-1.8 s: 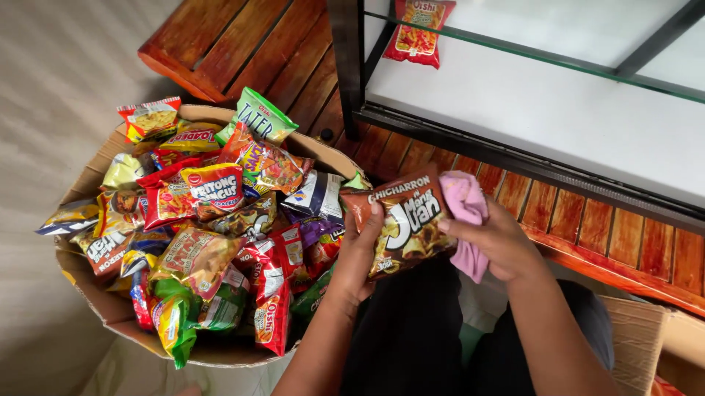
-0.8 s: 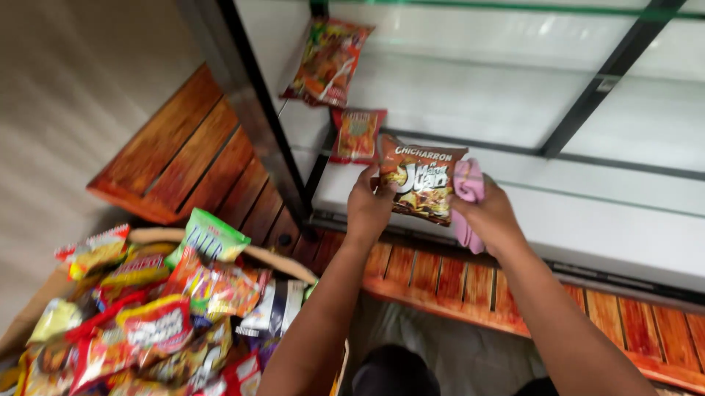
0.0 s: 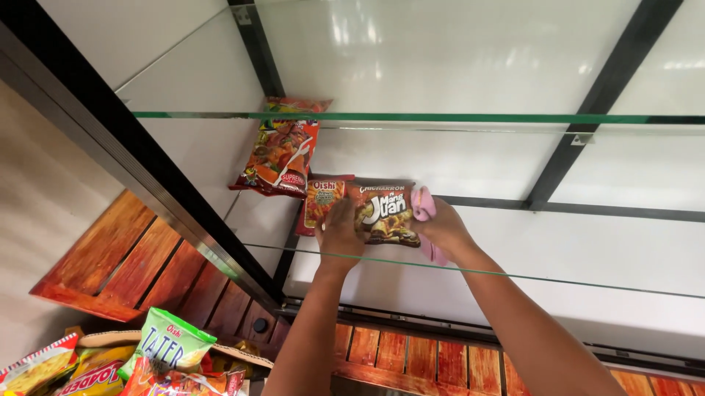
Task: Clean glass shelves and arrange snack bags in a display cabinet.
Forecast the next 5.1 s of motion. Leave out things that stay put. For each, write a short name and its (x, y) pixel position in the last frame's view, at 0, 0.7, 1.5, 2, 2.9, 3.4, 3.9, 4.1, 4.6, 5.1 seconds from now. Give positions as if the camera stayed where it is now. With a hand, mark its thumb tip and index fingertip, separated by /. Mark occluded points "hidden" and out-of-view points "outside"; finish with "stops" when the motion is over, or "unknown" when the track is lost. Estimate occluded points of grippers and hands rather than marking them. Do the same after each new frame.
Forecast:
pink cleaning cloth: (425, 215) (416, 208) (395, 298) outside outside outside outside outside outside outside
brown Mang Juan chicharron bag: (386, 212) (382, 215) (364, 242) stops
left hand: (365, 235)/(349, 200) (364, 235)/(353, 204) (353, 315)/(346, 284) outside outside outside outside outside outside outside
right hand: (408, 225)/(413, 212) (403, 222)/(414, 210) (410, 317)/(397, 279) outside outside outside outside outside outside outside

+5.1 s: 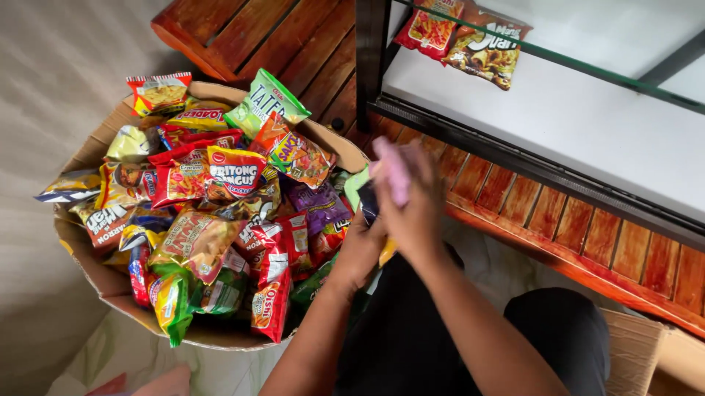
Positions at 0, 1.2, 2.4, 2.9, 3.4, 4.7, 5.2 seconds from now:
pink cleaning cloth: (392, 169) (403, 157) (377, 213) (460, 208) (436, 160) (647, 84) (647, 54)
navy and yellow Piattos bag: (374, 211) (388, 231) (363, 189) (401, 187) (404, 211) (580, 71) (589, 48)
left hand: (389, 208)/(396, 197) (371, 207)/(390, 181) (347, 193)/(379, 196) (380, 200)/(363, 173) (420, 228)/(412, 189) (556, 51)/(546, 39) (584, 53)/(579, 13)
right hand: (404, 158)/(411, 140) (414, 162)/(404, 133) (357, 243)/(372, 192) (437, 199)/(440, 166) (420, 176)/(437, 138) (641, 73)/(646, 65) (622, 56)/(640, 43)

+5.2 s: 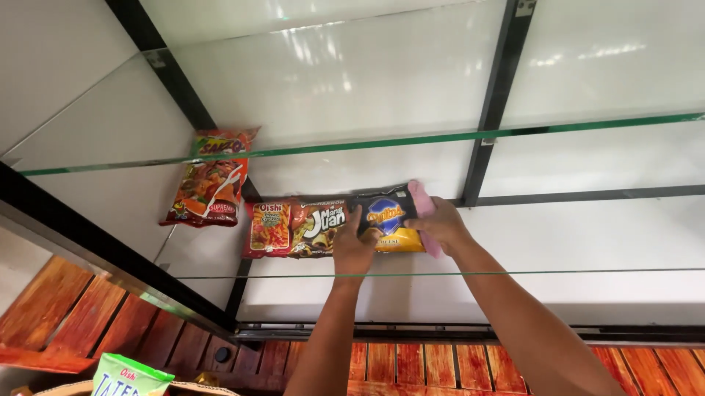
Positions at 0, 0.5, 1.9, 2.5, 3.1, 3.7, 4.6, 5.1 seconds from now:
pink cleaning cloth: (424, 215) (414, 205) outside outside outside outside outside outside
navy and yellow Piattos bag: (387, 220) (385, 218) (344, 264) stops
left hand: (379, 233)/(357, 206) (375, 226)/(363, 206) outside outside outside outside outside outside
right hand: (408, 224)/(416, 207) (406, 223)/(412, 201) outside outside outside outside outside outside

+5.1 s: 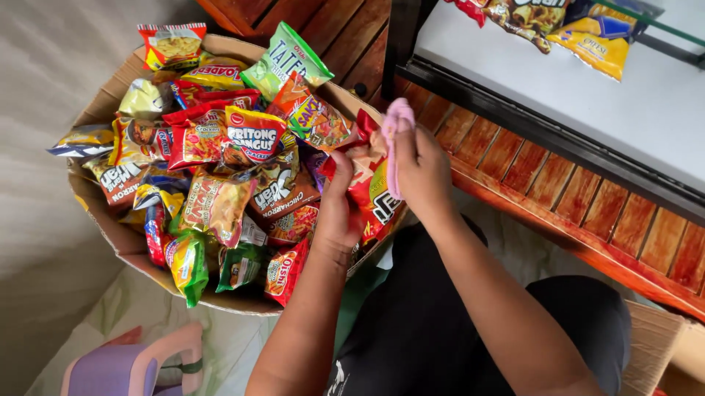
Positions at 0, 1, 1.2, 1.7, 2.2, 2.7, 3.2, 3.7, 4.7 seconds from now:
pink cleaning cloth: (397, 143) (424, 180) (419, 169) (398, 178) (343, 176) (356, 188) (393, 152) (388, 171) (539, 171)
red Okeji snack bag: (369, 181) (390, 204) (393, 208) (395, 224) (344, 148) (341, 156) (368, 169) (359, 149) (446, 143)
left hand: (337, 152)/(369, 144) (360, 197)/(328, 133) (412, 225)/(412, 182) (417, 210)/(410, 181) (353, 168)/(359, 148) (314, 159)/(361, 150) (389, 181)/(384, 160) (356, 168)/(370, 155) (409, 128)/(425, 104)
right hand: (400, 128)/(388, 132) (425, 185)/(417, 146) (416, 193)/(398, 155) (400, 189)/(379, 149) (347, 192)/(368, 148) (369, 210)/(380, 177) (398, 151)/(415, 114) (376, 194)/(388, 161) (557, 154)/(546, 100)

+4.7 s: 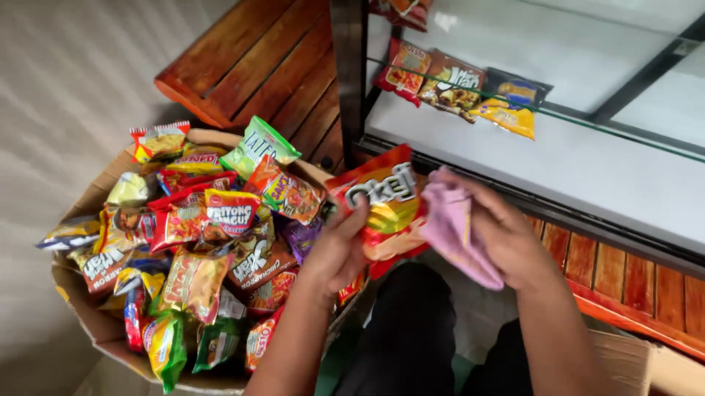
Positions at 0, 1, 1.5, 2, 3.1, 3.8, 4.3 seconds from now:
pink cleaning cloth: (456, 225) (498, 34) (493, 31) (514, 30) (305, 254) (269, 250) (357, 211)
red Okeji snack bag: (381, 209) outside outside outside hidden hidden hidden
gold Crispy Patata bag: (195, 284) (195, 284) (195, 284) (195, 284) (195, 284) (215, 247) (312, 247)
left hand: (360, 203)/(372, 186) outside outside outside (270, 263)/(256, 257) (228, 263)/(176, 241) (303, 246)/(297, 218)
right hand: (463, 212)/(450, 178) (493, 13)/outside (484, 15)/outside (515, 3)/outside (300, 235)/(290, 216) (274, 238)/(265, 229) (351, 197)/(334, 192)

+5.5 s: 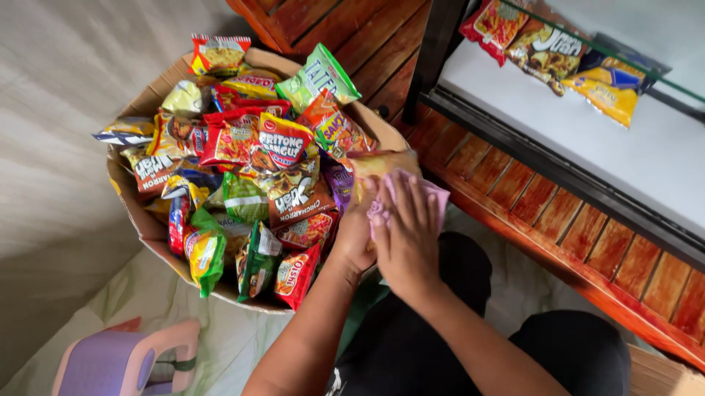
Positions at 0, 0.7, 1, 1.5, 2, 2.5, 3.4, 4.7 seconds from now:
pink cleaning cloth: (408, 204) (459, 176) (426, 199) (440, 158) (434, 163) (451, 166) (588, 227) outside
gold Crispy Patata bag: (383, 176) (411, 158) (377, 175) (414, 196) (406, 183) (382, 188) (534, 178) outside
left hand: (373, 183)/(383, 173) (413, 211)/(393, 172) (392, 180)/(386, 165) (425, 213)/(408, 174) (393, 191)/(389, 168) (380, 187)/(388, 177) (534, 171)/(525, 147) outside
right hand: (376, 218)/(385, 180) (467, 137)/(447, 149) (419, 176)/(431, 176) (434, 133)/(431, 119) (427, 153)/(424, 139) (439, 159)/(456, 146) (574, 210)/(566, 183) outside

